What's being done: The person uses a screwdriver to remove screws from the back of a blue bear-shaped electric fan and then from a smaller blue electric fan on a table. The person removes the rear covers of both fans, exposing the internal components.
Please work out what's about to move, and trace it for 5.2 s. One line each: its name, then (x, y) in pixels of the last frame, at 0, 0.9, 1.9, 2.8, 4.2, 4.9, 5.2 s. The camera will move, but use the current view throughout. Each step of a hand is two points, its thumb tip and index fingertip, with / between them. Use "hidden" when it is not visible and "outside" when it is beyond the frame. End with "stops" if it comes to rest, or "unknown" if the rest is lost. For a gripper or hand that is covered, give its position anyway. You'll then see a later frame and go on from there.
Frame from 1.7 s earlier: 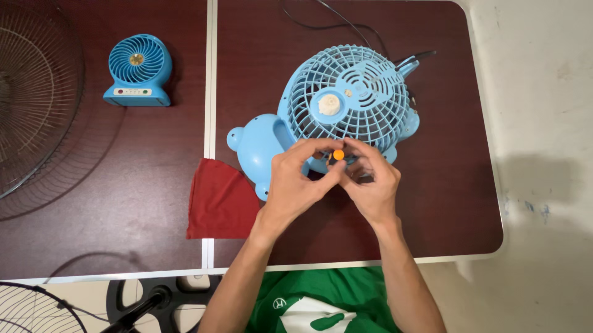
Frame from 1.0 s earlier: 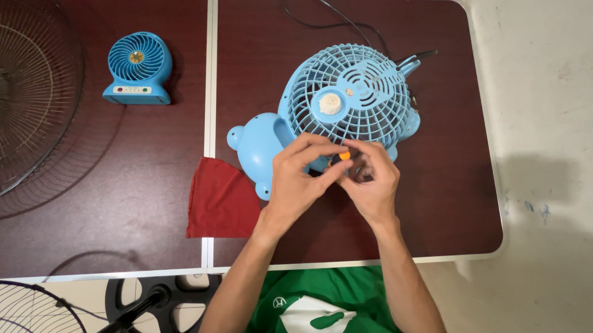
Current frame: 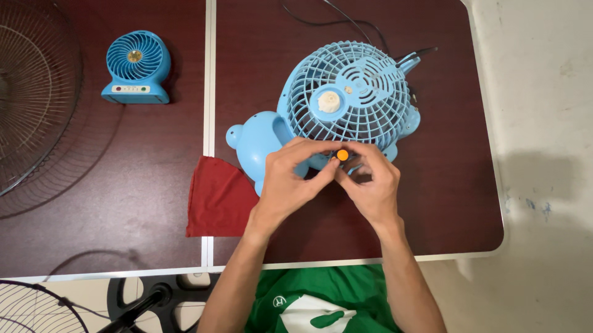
blue bear-shaped electric fan: (328, 112) (318, 108) (310, 106) stops
orange and black screwdriver: (340, 158) (394, 156) (355, 163) (350, 162) stops
left hand: (335, 164)/(337, 144) (286, 161)/(293, 142) (315, 166)/(318, 155) (365, 166)/(357, 150) (361, 169)/(356, 153) stops
right hand: (334, 165)/(347, 144) (396, 155)/(409, 141) (351, 167)/(362, 145) (355, 169)/(362, 150) (342, 172)/(353, 146) (347, 174)/(356, 151) (342, 168)/(358, 152)

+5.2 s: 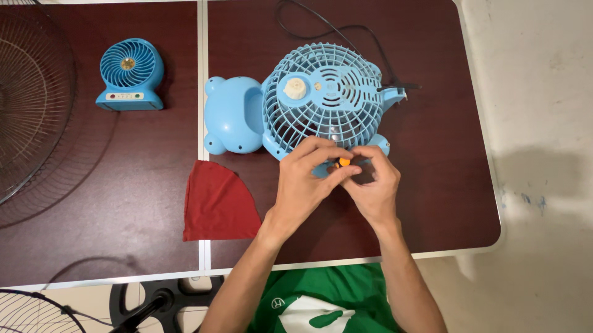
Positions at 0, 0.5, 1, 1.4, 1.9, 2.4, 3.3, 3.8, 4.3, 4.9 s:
left hand: (356, 171)/(347, 152) (357, 166)/(345, 149) (355, 170)/(347, 149) (353, 172)/(352, 151) (346, 167)/(348, 147) (351, 168)/(353, 149) (343, 169)/(354, 151) (350, 168)/(352, 152) (353, 172)/(349, 153) (346, 166)/(350, 148)
right hand: (336, 168)/(352, 151) (342, 167)/(352, 146) (339, 169)/(353, 145) (340, 168)/(351, 151) (342, 165)/(353, 147) (344, 167)/(353, 145) (344, 170)/(358, 147) (342, 173)/(364, 142) (343, 175)/(350, 149) (342, 172)/(368, 142)

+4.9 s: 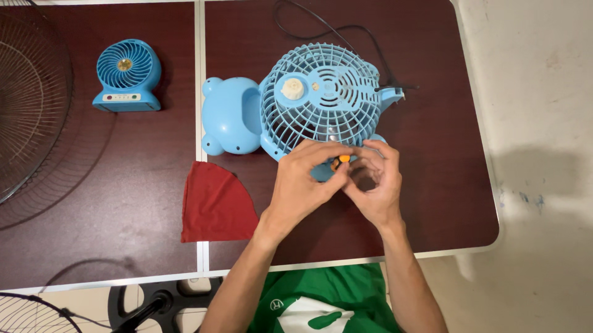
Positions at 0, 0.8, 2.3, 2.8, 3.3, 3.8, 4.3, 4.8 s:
blue bear-shaped electric fan: (301, 108) (299, 110) (283, 103) stops
orange and black screwdriver: (339, 162) (400, 154) (349, 160) (343, 158) (339, 153) (343, 155) stops
left hand: (345, 167)/(349, 148) (342, 159)/(332, 119) (353, 175)/(346, 149) (353, 165)/(344, 145) (351, 159)/(343, 141) (353, 161)/(348, 144) (351, 160)/(350, 139) (355, 160)/(347, 144)
right hand: (341, 173)/(367, 143) (412, 152)/(421, 136) (341, 166)/(355, 147) (344, 168)/(352, 146) (342, 165)/(349, 145) (344, 167)/(350, 143) (344, 165)/(356, 138) (340, 167)/(354, 143)

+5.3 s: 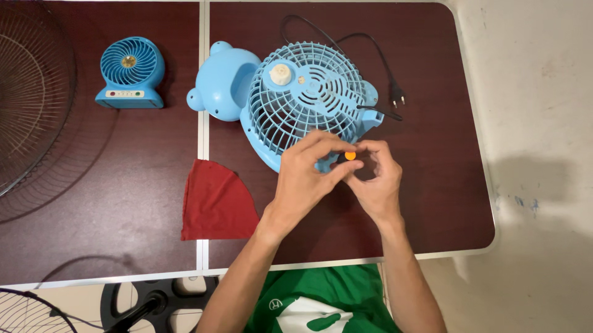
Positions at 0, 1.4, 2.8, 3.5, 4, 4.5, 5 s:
orange and black screwdriver: (346, 158) (342, 158) (358, 159) (369, 155) (367, 158) (366, 156) (371, 154)
left hand: (358, 165)/(351, 146) (353, 162)/(346, 144) (368, 165)/(373, 145) (378, 161)/(380, 143) (386, 170)/(374, 144) (384, 160)/(375, 144) (386, 163)/(382, 142)
right hand: (340, 166)/(357, 146) (342, 171)/(353, 147) (360, 164)/(371, 143) (367, 163)/(375, 142) (376, 165)/(371, 141) (365, 160)/(378, 146) (363, 157)/(379, 141)

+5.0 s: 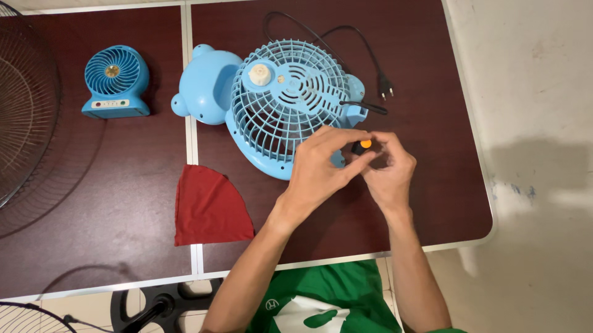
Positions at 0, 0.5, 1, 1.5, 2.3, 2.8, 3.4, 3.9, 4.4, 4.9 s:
orange and black screwdriver: (359, 148) (358, 148) (350, 146) (356, 149) (357, 148) (354, 148) (376, 146) (263, 198) (192, 202) (198, 182)
left hand: (372, 156)/(366, 135) (366, 153)/(368, 134) (357, 150)/(360, 131) (369, 157)/(366, 133) (366, 152)/(367, 129) (362, 152)/(361, 134) (349, 166)/(347, 143) (266, 199)/(267, 189) (212, 209)/(204, 199) (214, 185)/(204, 180)
right hand: (353, 152)/(367, 135) (355, 154)/(368, 135) (356, 156)/(366, 135) (351, 159)/(364, 134) (356, 157)/(372, 137) (355, 158)/(371, 141) (373, 145)/(392, 130) (269, 202)/(274, 202) (231, 217)/(223, 212) (275, 174)/(269, 169)

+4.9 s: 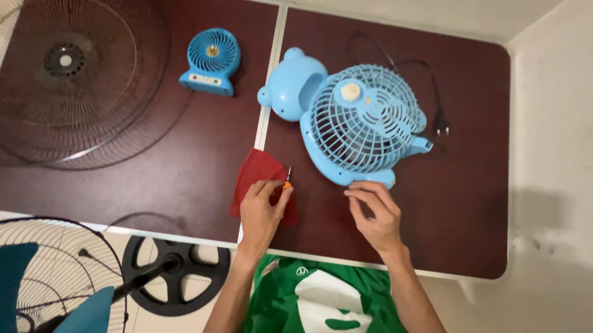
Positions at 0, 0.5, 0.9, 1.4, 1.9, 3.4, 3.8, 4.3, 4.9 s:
blue bear-shaped electric fan: (347, 117) (355, 113) (353, 112) (397, 110) (442, 111) (502, 57) (546, 5) outside outside
orange and black screwdriver: (287, 187) (312, 188) (312, 188) (312, 188) (312, 188) hidden hidden hidden hidden
left hand: (290, 190)/(281, 183) (316, 126)/(301, 116) (324, 130)/(324, 119) (419, 161)/(392, 129) (474, 168)/(449, 138) (454, 57)/(462, 19) (491, 2)/outside outside outside
right hand: (351, 196)/(350, 192) (365, 163)/(387, 123) (368, 165)/(393, 123) (423, 182)/(477, 144) (413, 184)/(491, 152) (522, 114)/(564, 100) (569, 64)/outside outside outside

